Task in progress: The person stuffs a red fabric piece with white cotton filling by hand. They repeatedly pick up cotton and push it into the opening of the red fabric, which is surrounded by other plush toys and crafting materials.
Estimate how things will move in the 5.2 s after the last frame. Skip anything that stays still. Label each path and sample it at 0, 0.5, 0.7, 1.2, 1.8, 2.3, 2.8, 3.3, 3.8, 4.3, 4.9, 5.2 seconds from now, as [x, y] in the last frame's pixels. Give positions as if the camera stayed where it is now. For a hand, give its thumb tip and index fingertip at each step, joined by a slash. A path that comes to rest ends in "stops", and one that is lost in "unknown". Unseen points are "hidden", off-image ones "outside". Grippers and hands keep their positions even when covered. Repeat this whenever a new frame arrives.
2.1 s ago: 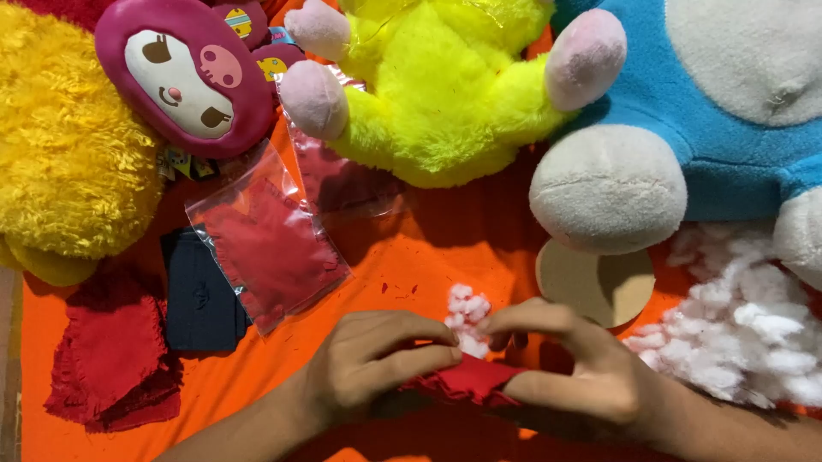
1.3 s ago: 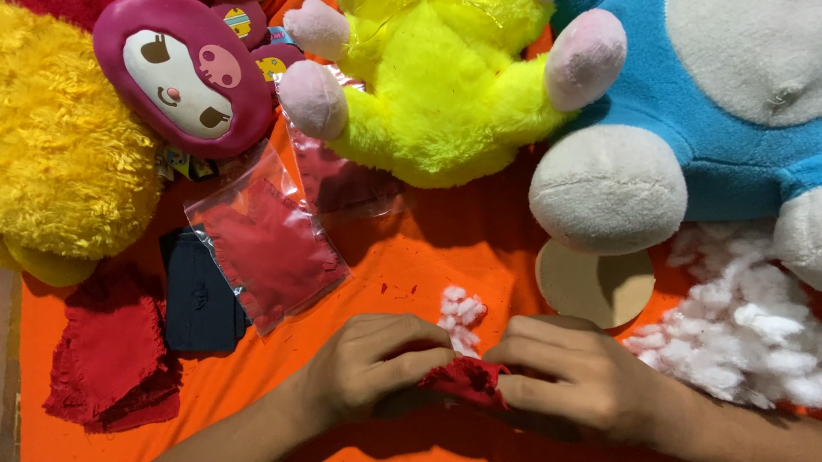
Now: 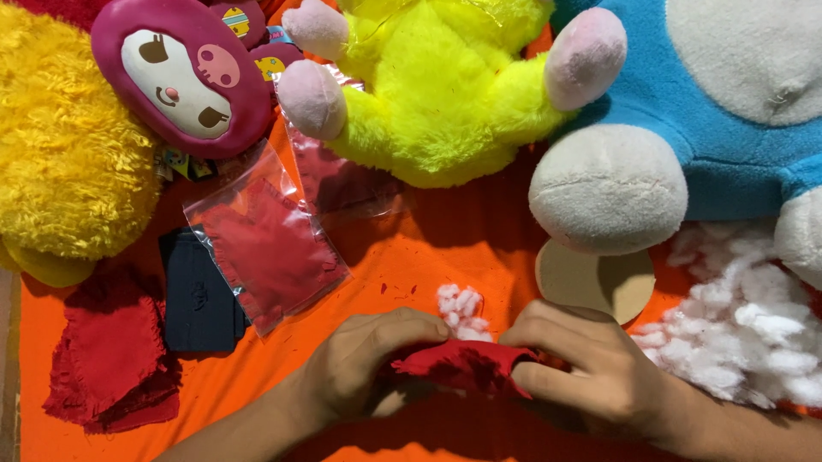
red fabric pouch: [465, 366] [471, 367] [472, 367] [468, 359] [465, 353] [466, 353] [467, 355] [475, 359] [477, 362] [457, 346] [463, 355] [464, 374]
left hand: [433, 384]/[436, 331] [436, 383]/[441, 340] [452, 388]/[444, 342] [437, 380]/[435, 338] [433, 373]/[431, 332] [427, 375]/[430, 338] [426, 374]/[429, 335] [434, 383]/[438, 338] [439, 382]/[447, 340] [430, 378]/[437, 320] [448, 367]/[452, 320] [453, 376]/[463, 337]
right hand: [509, 374]/[524, 363] [505, 376]/[503, 373] [508, 379]/[494, 378] [510, 366]/[523, 368] [513, 366]/[508, 363] [501, 374]/[525, 366] [499, 377]/[518, 365] [500, 390]/[470, 372] [497, 408]/[463, 369] [494, 379]/[490, 352] [472, 408]/[472, 372] [457, 434]/[457, 417]

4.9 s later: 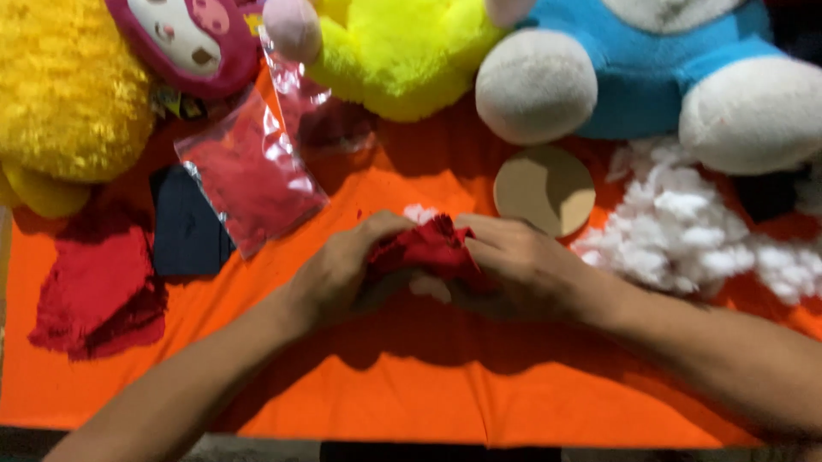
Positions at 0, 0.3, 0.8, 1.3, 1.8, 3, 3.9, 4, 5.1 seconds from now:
red fabric pouch: [429, 252] [429, 262] [431, 264] [430, 274] [443, 276] [356, 200] [390, 261] [389, 255] [399, 241]
small white cotton clump: [420, 214] [420, 214] [420, 214] [420, 214] [420, 214] [407, 215] [388, 151] stops
left hand: [417, 272]/[419, 223] [422, 278]/[429, 237] [433, 301]/[418, 239] [437, 307]/[430, 258] [413, 282]/[430, 258] [386, 237]/[345, 168] [395, 237]/[390, 199] [389, 225]/[389, 196] [405, 244]/[406, 197]
right hand: [437, 293]/[436, 262] [421, 304]/[422, 290] [444, 290]/[457, 284] [429, 292]/[445, 293] [431, 302]/[437, 295] [429, 273]/[425, 246] [453, 247]/[443, 218] [486, 251]/[473, 228] [489, 247]/[472, 237]

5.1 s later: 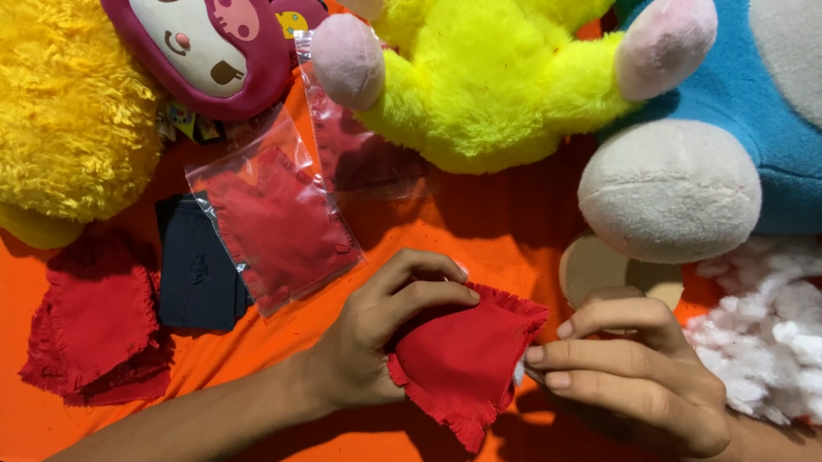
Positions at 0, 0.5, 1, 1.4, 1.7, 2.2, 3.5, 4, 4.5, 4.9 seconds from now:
red fabric pouch: [462, 359] [459, 365] [472, 362] [485, 345] [485, 336] [503, 360] [494, 343] [497, 355] [498, 359] [502, 360]
left hand: [469, 365]/[473, 299] [472, 374]/[478, 300] [476, 396]/[469, 278] [490, 399]/[466, 285] [466, 343]/[461, 313] [469, 380]/[475, 346] [455, 341]/[453, 315] [462, 364]/[459, 342] [466, 372]/[464, 347] [467, 375]/[465, 349]
right hand: [574, 383]/[549, 359] [534, 421]/[514, 395] [525, 389]/[505, 371] [503, 394]/[502, 343] [526, 367]/[525, 343] [523, 378]/[519, 362] [520, 377]/[494, 355] [509, 382]/[526, 373] stops

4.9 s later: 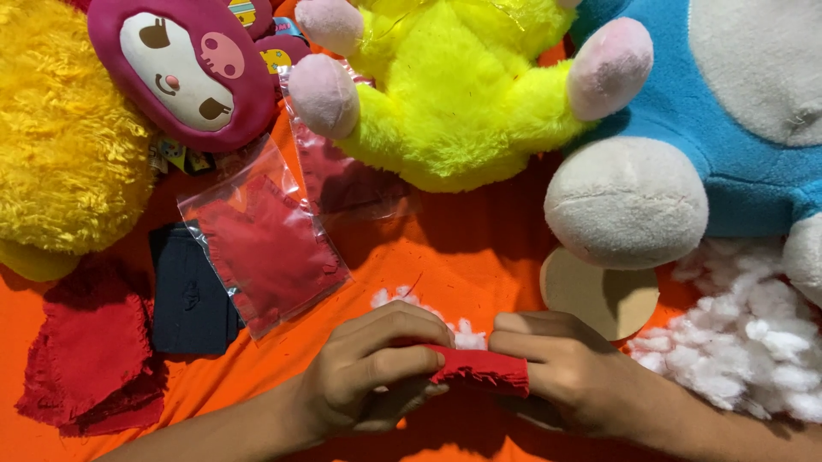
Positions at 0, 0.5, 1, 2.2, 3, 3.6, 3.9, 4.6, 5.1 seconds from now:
left hand: [443, 383]/[440, 358] [447, 381]/[442, 359] [447, 385]/[435, 346] [446, 390]/[435, 359] [445, 391]/[431, 358] [445, 392]/[426, 357] [444, 389]/[425, 355] [448, 390]/[430, 351] [448, 385]/[450, 343]
right hand: [486, 394]/[505, 381] [487, 375]/[509, 381] [494, 391]/[471, 373] [495, 389]/[494, 369] [500, 379]/[515, 374] [505, 387]/[534, 381] [507, 390]/[540, 385] [506, 370]/[497, 378] [502, 392]/[494, 378]

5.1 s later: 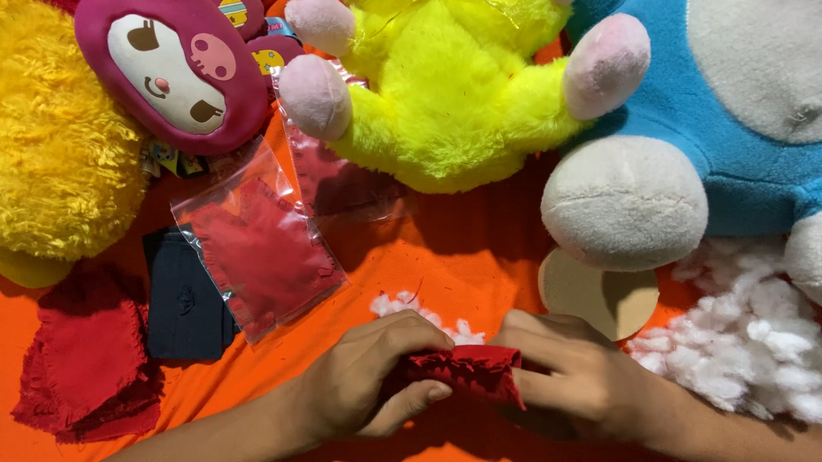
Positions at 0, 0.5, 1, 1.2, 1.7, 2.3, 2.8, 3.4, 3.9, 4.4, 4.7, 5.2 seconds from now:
red fabric pouch: [465, 370] [468, 375] [462, 365] [461, 372] [462, 400] [465, 437] [445, 381] [443, 380] [444, 368] [445, 365] [440, 355] [438, 352]
small white cotton clump: [430, 318] [430, 318] [430, 318] [430, 318] [429, 352] [487, 344] [484, 293] stops
left hand: [444, 389]/[446, 346] [444, 394]/[448, 356] [445, 392]/[447, 345] [441, 386]/[445, 352] outside [428, 428]/[437, 403] [407, 389]/[409, 354] [416, 389]/[414, 354] [418, 375]/[410, 346] [412, 360]/[415, 339] [411, 350]/[413, 329] [432, 346]/[413, 314]
right hand: [498, 395]/[491, 381] [498, 393]/[521, 386] [499, 400]/[519, 385] [498, 403]/[516, 391] [475, 387]/[442, 323] [509, 416]/[483, 384] [527, 384]/[518, 364] [532, 373]/[510, 355] [546, 354]/[523, 357] [541, 380]/[521, 395] [525, 336]/[517, 347] [482, 328]/[480, 351]

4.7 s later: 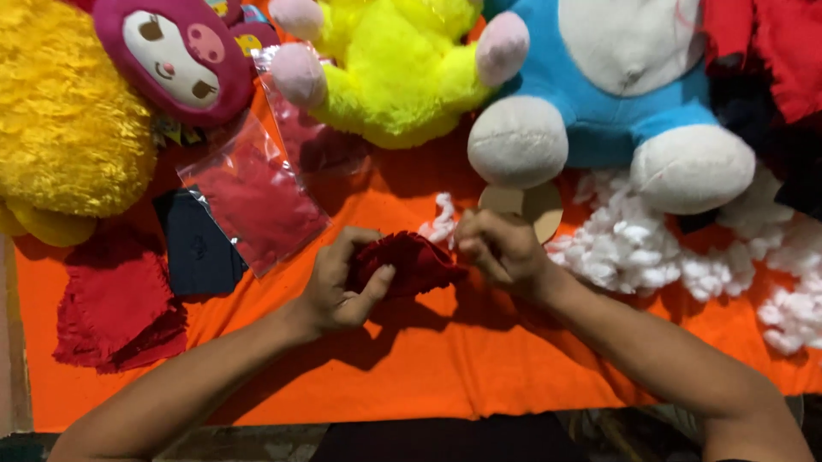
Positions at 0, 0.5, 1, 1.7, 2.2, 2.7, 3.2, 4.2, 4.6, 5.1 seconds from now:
red fabric pouch: [406, 264] [403, 258] [404, 265] [411, 238] [401, 228] [401, 225] [400, 227] [400, 253] [408, 253] [411, 260]
left hand: [384, 263]/[385, 248] [398, 255]/[383, 231] [428, 278]/[446, 280] [397, 251]/[410, 255] [400, 255]/[407, 256] [393, 237]/[395, 241] [398, 250]/[394, 252] [397, 284]/[393, 278] [403, 280]/[399, 270] [411, 288]/[408, 281]
right hand: [461, 239]/[458, 251] [433, 238]/[433, 257] [441, 287]/[445, 288] [465, 264]/[449, 243] [431, 245]/[419, 246] [431, 245]/[410, 245] [427, 248]/[425, 245] [414, 290]/[417, 258] [427, 264]/[421, 261] [425, 276]/[419, 272]

